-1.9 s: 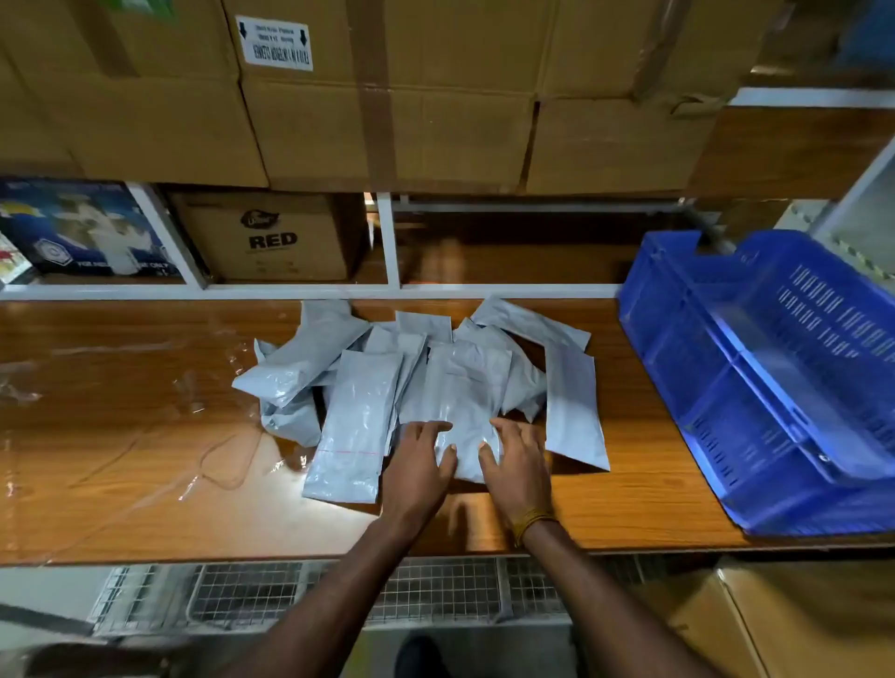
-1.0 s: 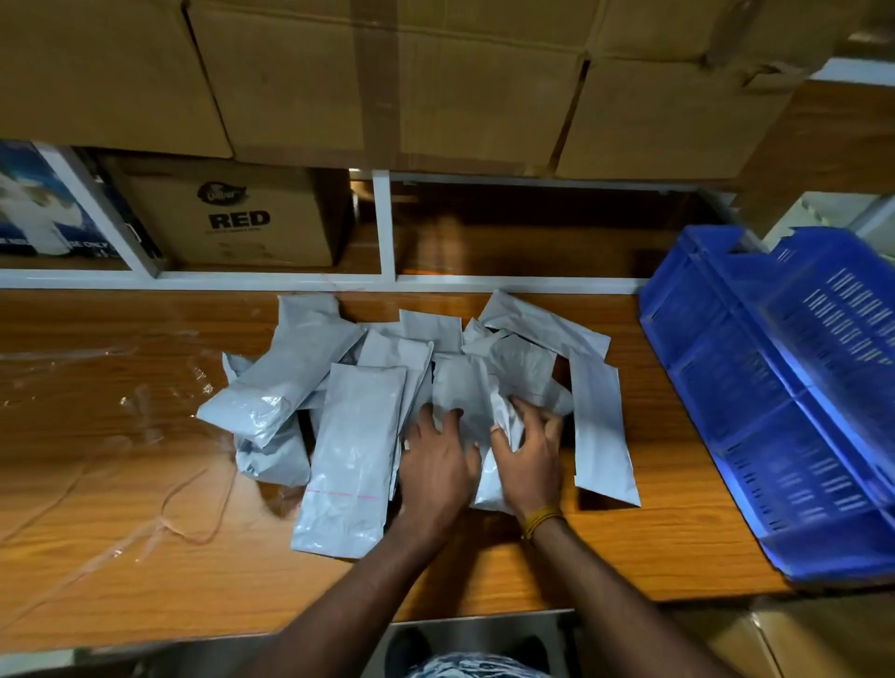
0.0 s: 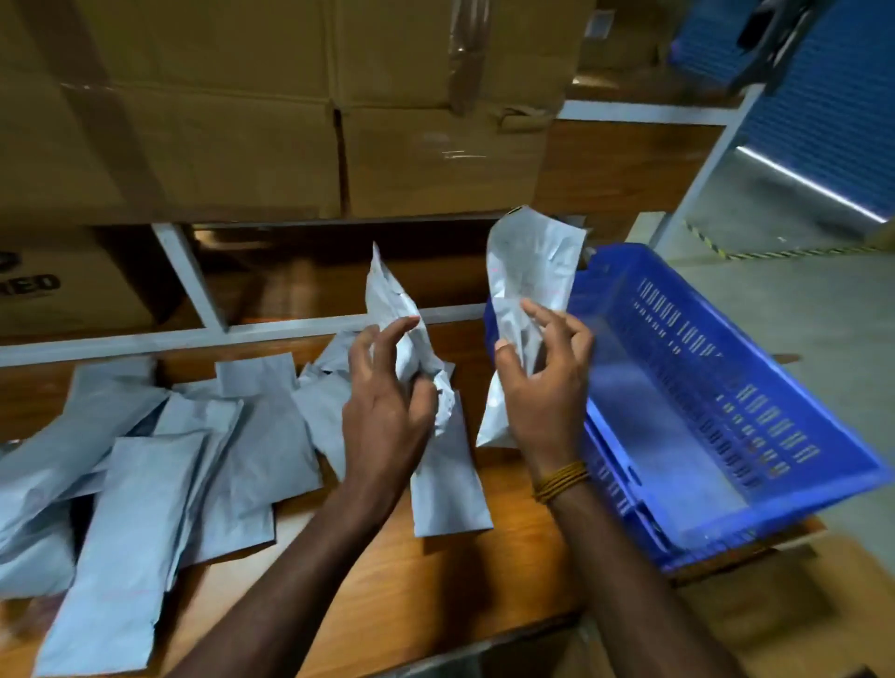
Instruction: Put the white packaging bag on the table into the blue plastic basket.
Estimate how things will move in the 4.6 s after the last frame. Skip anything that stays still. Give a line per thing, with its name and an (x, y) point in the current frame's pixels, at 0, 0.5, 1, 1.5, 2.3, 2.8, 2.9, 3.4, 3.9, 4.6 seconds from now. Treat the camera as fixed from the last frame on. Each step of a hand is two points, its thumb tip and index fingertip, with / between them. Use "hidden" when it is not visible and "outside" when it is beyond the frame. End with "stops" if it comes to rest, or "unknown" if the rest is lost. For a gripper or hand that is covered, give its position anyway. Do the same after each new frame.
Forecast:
white packaging bag: (526, 319) (672, 367) (648, 415) (654, 426) (654, 426) (654, 426) (654, 426) (654, 426) (654, 426) hidden
white packaging bag: (406, 335) (614, 328) (603, 424) (606, 415) (606, 415) (606, 415) (606, 415) (606, 415) (606, 415) hidden
white packaging bag: (447, 472) (447, 472) (447, 472) (447, 472) (440, 452) (456, 405) (480, 378) (682, 294) (643, 395) (616, 444)
white packaging bag: (326, 412) (326, 412) (326, 412) (326, 412) (340, 422) (378, 391) (400, 371) (616, 291) (609, 387) (582, 447)
left hand: (423, 376)/(414, 319) (638, 350)/(633, 328) (617, 394)/(603, 385) (471, 425)/(479, 413) (393, 429)/(356, 398) (401, 420)/(389, 390) (424, 400)/(409, 370) (631, 313)/(615, 281) (627, 395)/(604, 374) (605, 372)/(601, 366)
right hand: (503, 347)/(523, 306) (646, 373)/(654, 364) (625, 391)/(634, 381) (576, 376)/(575, 357) (419, 479)/(437, 445) (444, 433)/(452, 403) (464, 411)/(475, 377) (667, 331)/(675, 297) (629, 409)/(627, 392) (617, 382)/(604, 365)

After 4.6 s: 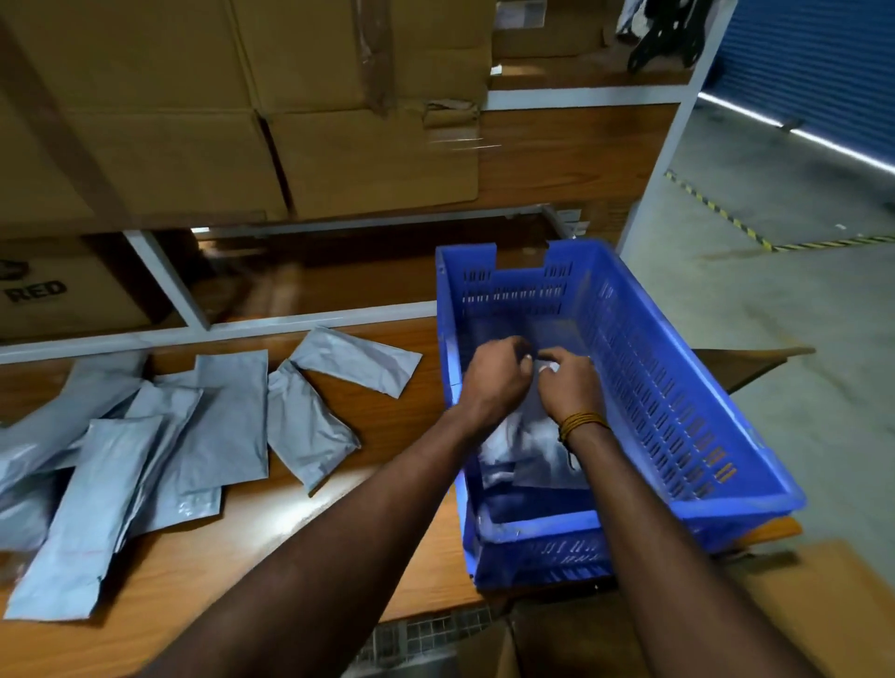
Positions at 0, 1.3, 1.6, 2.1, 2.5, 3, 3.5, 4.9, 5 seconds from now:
white packaging bag: (308, 426) (308, 426) (309, 428) (319, 430) (352, 327) (549, 369) (575, 418) hidden hidden
white packaging bag: (228, 417) (228, 417) (235, 415) (248, 431) (257, 393) (443, 291) (505, 396) hidden hidden
white packaging bag: (87, 516) (87, 516) (87, 516) (87, 516) (87, 516) (87, 516) (87, 516) (106, 502) (104, 503)
left hand: (523, 358)/(524, 353) (248, 459)/(238, 435) (254, 452)/(242, 420) (252, 455)/(253, 421) (273, 412)/(255, 375) (480, 330)/(476, 291) (539, 400)/(530, 381) (125, 513)/(97, 484) (117, 513)/(89, 483)
right hand: (545, 369)/(537, 352) (277, 453)/(295, 418) (266, 469)/(293, 438) (289, 459)/(310, 430) (318, 374)/(343, 345) (537, 387)/(555, 380) (587, 393)/(589, 381) (138, 476)/(145, 456) (140, 471)/(150, 452)

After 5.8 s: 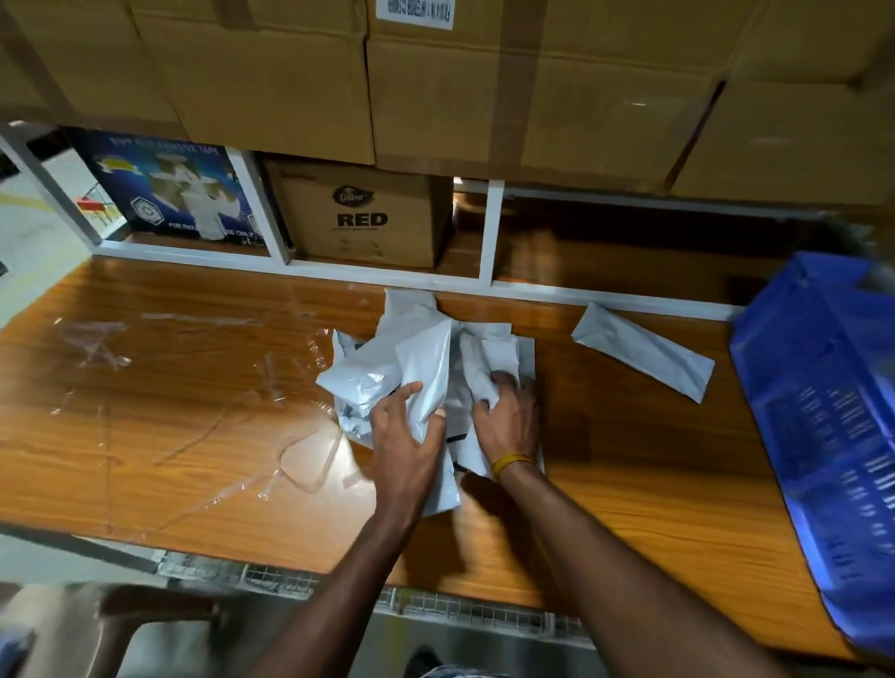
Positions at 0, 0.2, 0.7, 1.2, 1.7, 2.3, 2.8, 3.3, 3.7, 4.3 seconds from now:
white packaging bag: (428, 412) (474, 392) outside outside outside outside hidden hidden hidden hidden
white packaging bag: (480, 396) (559, 393) outside outside outside outside stops
white packaging bag: (523, 380) (523, 380) (523, 380) (523, 380) (523, 380) (523, 380) (523, 380) (503, 403) (522, 412) (700, 378)
white packaging bag: hidden hidden (440, 413) (440, 413) (440, 413) (440, 413) (440, 413) (440, 400) (458, 402) (612, 381)
left hand: (434, 412)/(418, 384) (486, 393)/(463, 359) outside/(875, 289) outside outside (722, 421)/(730, 413) (523, 421)/(517, 407) (472, 389)/(442, 373) (476, 414)/(455, 377) (641, 392)/(610, 357)
right hand: (479, 402)/(492, 377) (555, 387)/(572, 358) outside outside outside outside (555, 379)/(554, 362) (481, 407)/(487, 374) (520, 415)/(520, 374) (700, 381)/(722, 331)

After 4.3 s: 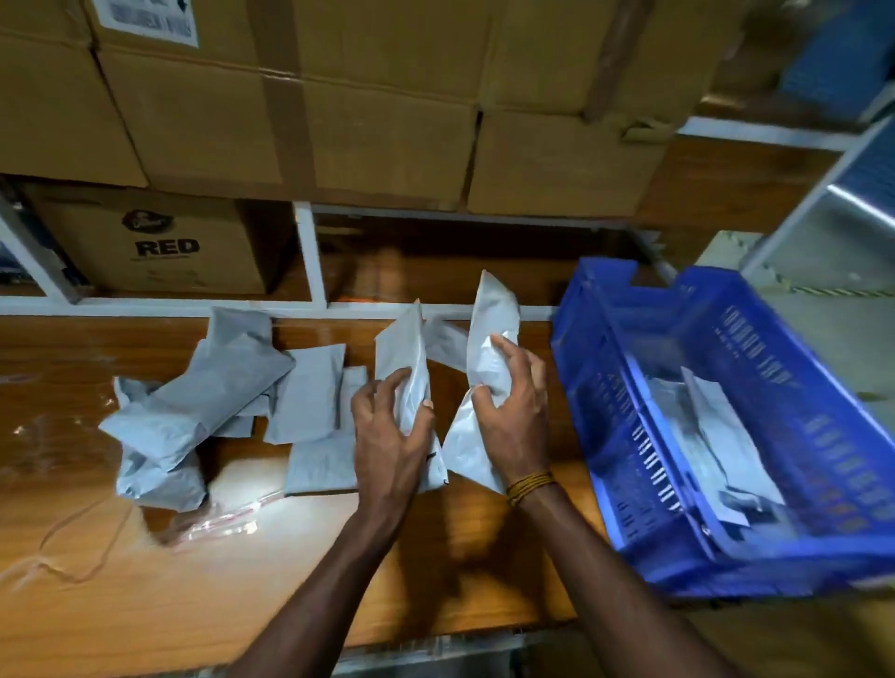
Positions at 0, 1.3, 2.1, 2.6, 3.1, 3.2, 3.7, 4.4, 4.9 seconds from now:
white packaging bag: (487, 380) (718, 435) (708, 423) (708, 423) (708, 423) (708, 423) (708, 423) (708, 423) hidden
white packaging bag: (410, 394) (669, 441) (713, 423) hidden hidden hidden hidden hidden hidden
white packaging bag: (308, 394) (308, 394) (308, 394) (308, 394) (319, 390) (322, 394) (299, 423) (361, 406) (624, 335)
white packaging bag: (330, 447) (330, 447) (330, 447) (330, 447) (352, 438) (358, 441) (356, 433) (460, 392) (812, 279)
left hand: (428, 402)/(404, 371) (702, 405)/(676, 379) (523, 382)/(525, 378) (310, 424)/(311, 409) (357, 396)/(334, 370) (358, 406)/(332, 374) (319, 433)/(294, 399) (383, 403)/(376, 380) (635, 346)/(629, 313)
right hand: (481, 384)/(493, 336) (751, 401)/(749, 379) (602, 326)/(601, 298) (337, 440)/(344, 411) (364, 471)/(368, 440) (373, 473)/(376, 444) (327, 458)/(363, 414) (437, 416)/(464, 375) (742, 342)/(794, 291)

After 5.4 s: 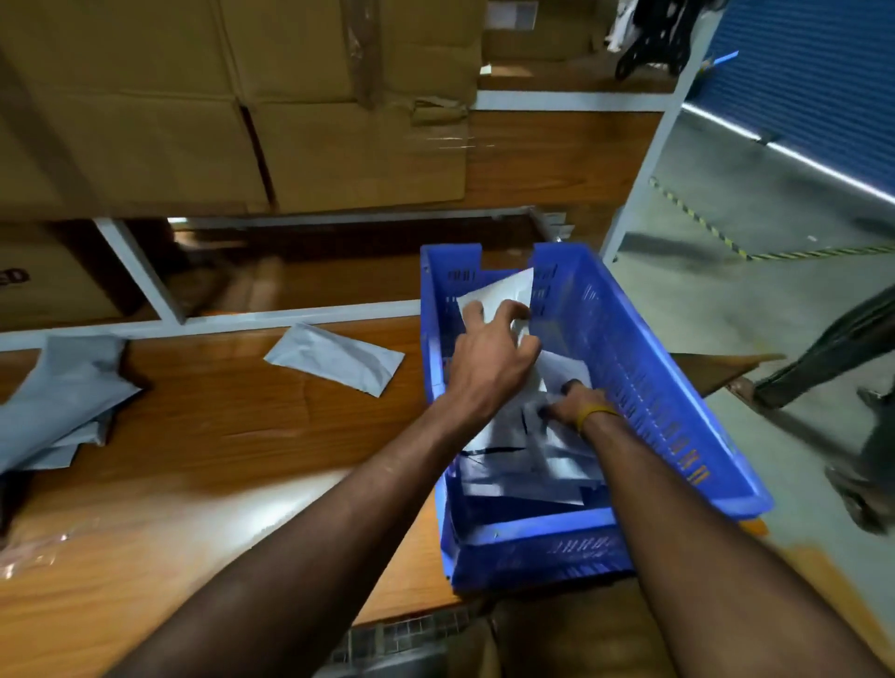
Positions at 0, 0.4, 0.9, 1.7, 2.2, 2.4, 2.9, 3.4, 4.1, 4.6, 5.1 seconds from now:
white packaging bag: (498, 343) (490, 401) (492, 408) hidden hidden hidden hidden hidden hidden hidden hidden
white packaging bag: (565, 405) (574, 409) (595, 427) hidden hidden hidden hidden hidden hidden hidden hidden
white packaging bag: (56, 414) (56, 414) (56, 414) (56, 414) (39, 428) (53, 422) (122, 386) (219, 424) (229, 373) (418, 307) (512, 386)
white packaging bag: (334, 359) (334, 359) (334, 359) (334, 359) (334, 359) (334, 359) (321, 350) (323, 366) (280, 300) (557, 306) (572, 402)
left hand: (526, 336)/(524, 311) (538, 396)/(533, 386) (424, 332)/(434, 319) (122, 442)/(134, 423) (76, 432)/(71, 382) (83, 431)/(86, 384) (125, 376)/(105, 337) (219, 403)/(197, 379) (229, 355)/(204, 318) (432, 287)/(416, 245) (528, 352)/(513, 327)
right hand: (532, 410)/(566, 392) (594, 372)/(593, 356) (518, 324)/(523, 305) (198, 407)/(205, 385) (187, 422)/(201, 396) (227, 409)/(239, 386) (317, 371)/(327, 342) (323, 383)/(330, 352) (296, 308)/(328, 283) (561, 316)/(592, 295) (552, 397)/(582, 386)

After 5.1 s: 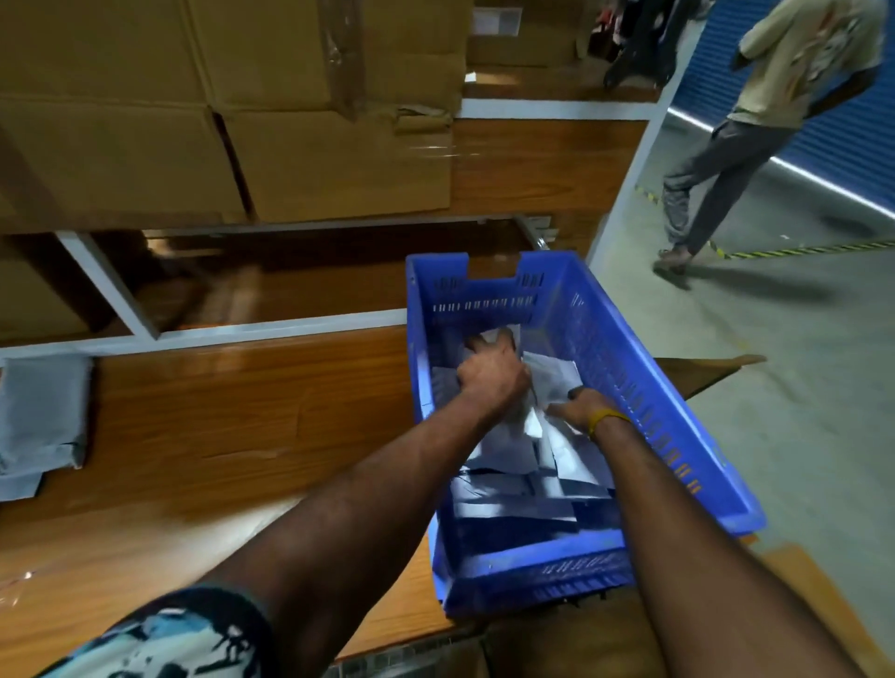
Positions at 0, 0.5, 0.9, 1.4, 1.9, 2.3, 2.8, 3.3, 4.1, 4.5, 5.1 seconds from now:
white packaging bag: (503, 401) (497, 422) stops
white packaging bag: (43, 412) (43, 412) (43, 412) (43, 412) (36, 412) (57, 412) (75, 403) (94, 418) (300, 343) (552, 326) (563, 399)
white packaging bag: (17, 485) (17, 485) (17, 485) (17, 485) (17, 485) (17, 485) (18, 439) (6, 412) (169, 357) (363, 334) (499, 360)
left hand: (519, 366)/(503, 340) (510, 347)/(504, 330) (239, 401)/(247, 386) outside outside outside (39, 430)/(3, 402) (22, 407)/outside (174, 348)/(155, 313) (372, 333)/(360, 291) (523, 358)/(514, 332)
right hand: (543, 409)/(573, 396) (545, 318)/(557, 307) (315, 335)/(318, 310) (32, 435)/(52, 412) outside/(19, 402) outside/(45, 386) outside/(52, 378) (1, 433)/(74, 388) (230, 365)/(288, 312) (516, 342)/(564, 308) (533, 400)/(560, 391)

